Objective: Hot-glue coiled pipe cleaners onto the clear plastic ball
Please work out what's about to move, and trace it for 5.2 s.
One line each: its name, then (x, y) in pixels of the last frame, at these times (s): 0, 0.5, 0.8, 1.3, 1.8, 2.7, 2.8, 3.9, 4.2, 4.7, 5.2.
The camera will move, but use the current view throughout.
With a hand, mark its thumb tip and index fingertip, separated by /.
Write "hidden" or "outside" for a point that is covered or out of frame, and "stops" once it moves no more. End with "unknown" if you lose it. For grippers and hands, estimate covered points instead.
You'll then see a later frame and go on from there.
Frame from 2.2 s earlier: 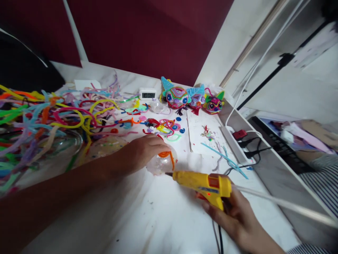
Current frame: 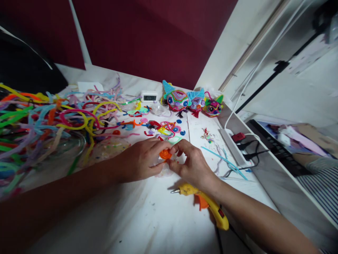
clear plastic ball: (164, 166) (163, 166) (163, 166) (163, 164) (164, 163) (163, 160) (164, 160) (163, 159) (166, 160) (164, 167) (162, 167)
coiled orange pipe cleaner: (165, 154) (166, 155) (166, 154) (165, 153) (167, 155) (164, 154) (165, 153) (165, 152) (168, 153) (162, 159) (160, 163)
left hand: (162, 161)/(171, 154) (159, 157)/(172, 151) (159, 157)/(171, 151) (159, 155)/(169, 150) (161, 153)/(170, 150) (161, 152)/(168, 153) (162, 152)/(169, 153) (169, 154)/(170, 140) (169, 157)/(173, 141) (160, 164)/(166, 151) (162, 165)/(165, 161)
right hand: (171, 161)/(171, 156) (171, 161)/(170, 156) (173, 160)/(171, 157) (171, 158)/(171, 154) (176, 161)/(175, 157) (212, 216)/(208, 202) (208, 208)/(205, 196) (166, 174)/(166, 150) (169, 174)/(166, 146) (165, 184)/(158, 151) (165, 184)/(155, 149)

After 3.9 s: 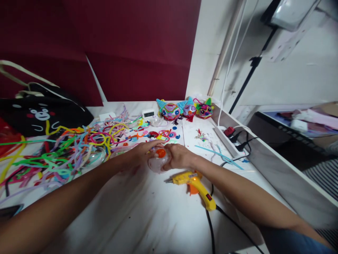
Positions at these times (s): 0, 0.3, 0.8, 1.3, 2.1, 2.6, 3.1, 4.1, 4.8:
yellow hot glue gun: (193, 183) (193, 183) (193, 183) (193, 183) (193, 183) (193, 183) (193, 183) (196, 167) (188, 168)
clear plastic ball: (159, 159) (162, 159) (159, 164) (158, 164) (156, 166) stops
coiled orange pipe cleaner: (161, 153) (162, 154) (157, 159) (155, 161) stops
left hand: (161, 153)/(165, 143) (163, 156)/(166, 144) (156, 162)/(160, 151) (156, 162)/(159, 159) (149, 165)/(162, 160) (152, 161)/(162, 160) stops
right hand: (162, 170)/(163, 152) (165, 170)/(163, 149) (161, 177)/(155, 153) (161, 177)/(152, 152) (164, 174)/(148, 153) (197, 166)/(196, 173) (213, 180)/(218, 194) (195, 182)/(199, 176) (187, 178)/(186, 174)

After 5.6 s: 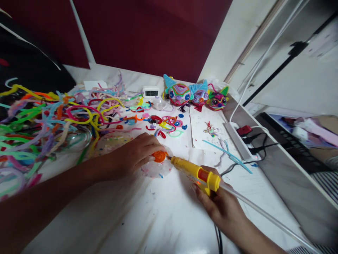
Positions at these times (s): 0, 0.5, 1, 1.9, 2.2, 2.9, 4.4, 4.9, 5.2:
yellow hot glue gun: (197, 174) (197, 175) (198, 174) (199, 165) stops
right hand: (196, 188)/(192, 177) (197, 188)/(194, 181) (197, 187)/(192, 178) (192, 179)/(190, 176) stops

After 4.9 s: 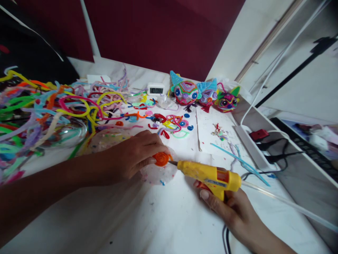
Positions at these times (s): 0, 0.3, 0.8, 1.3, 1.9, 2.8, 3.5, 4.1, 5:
yellow hot glue gun: (210, 176) (210, 174) (207, 178) (203, 188) (202, 195) (204, 191) (205, 189) (204, 191) (204, 191)
right hand: (201, 191)/(194, 185) (201, 188)/(194, 182) (202, 192)/(196, 180) (199, 202)/(195, 184) (197, 203)/(193, 185) (197, 203)/(193, 184) (198, 202)/(191, 184) (197, 206)/(190, 188) (198, 206)/(195, 185)

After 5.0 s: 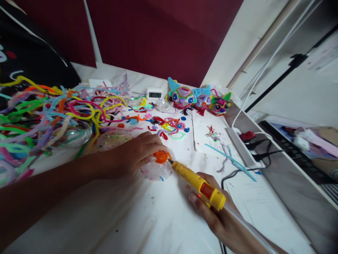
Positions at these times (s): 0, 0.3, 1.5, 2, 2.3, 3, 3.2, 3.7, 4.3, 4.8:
yellow hot glue gun: (198, 185) (198, 180) (201, 179) (201, 179) (200, 181) (200, 178) (200, 180) (200, 183) stops
right hand: (193, 197)/(190, 180) (195, 193)/(191, 174) (194, 189)/(187, 185) (195, 190)/(188, 185) (195, 192)/(188, 185) (194, 188)/(189, 184) (194, 193)/(189, 184) stops

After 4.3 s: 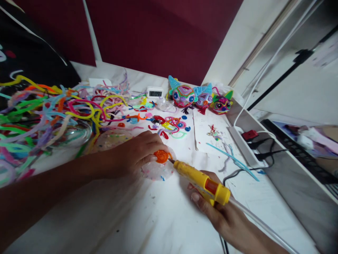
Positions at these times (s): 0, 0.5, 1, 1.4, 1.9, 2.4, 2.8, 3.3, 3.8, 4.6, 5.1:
yellow hot glue gun: (202, 183) (202, 183) (201, 183) (201, 182) (203, 178) (201, 180) (200, 180) (201, 182) (201, 185) (202, 183) (220, 176)
right hand: (195, 195)/(190, 183) (196, 194)/(189, 182) (197, 193)/(191, 179) (197, 193)/(191, 183) (195, 188)/(191, 181) (195, 193)/(190, 183) (195, 190)/(190, 181) (195, 193)/(189, 182) (195, 195)/(190, 183) (196, 194)/(191, 181) (215, 189)/(210, 176)

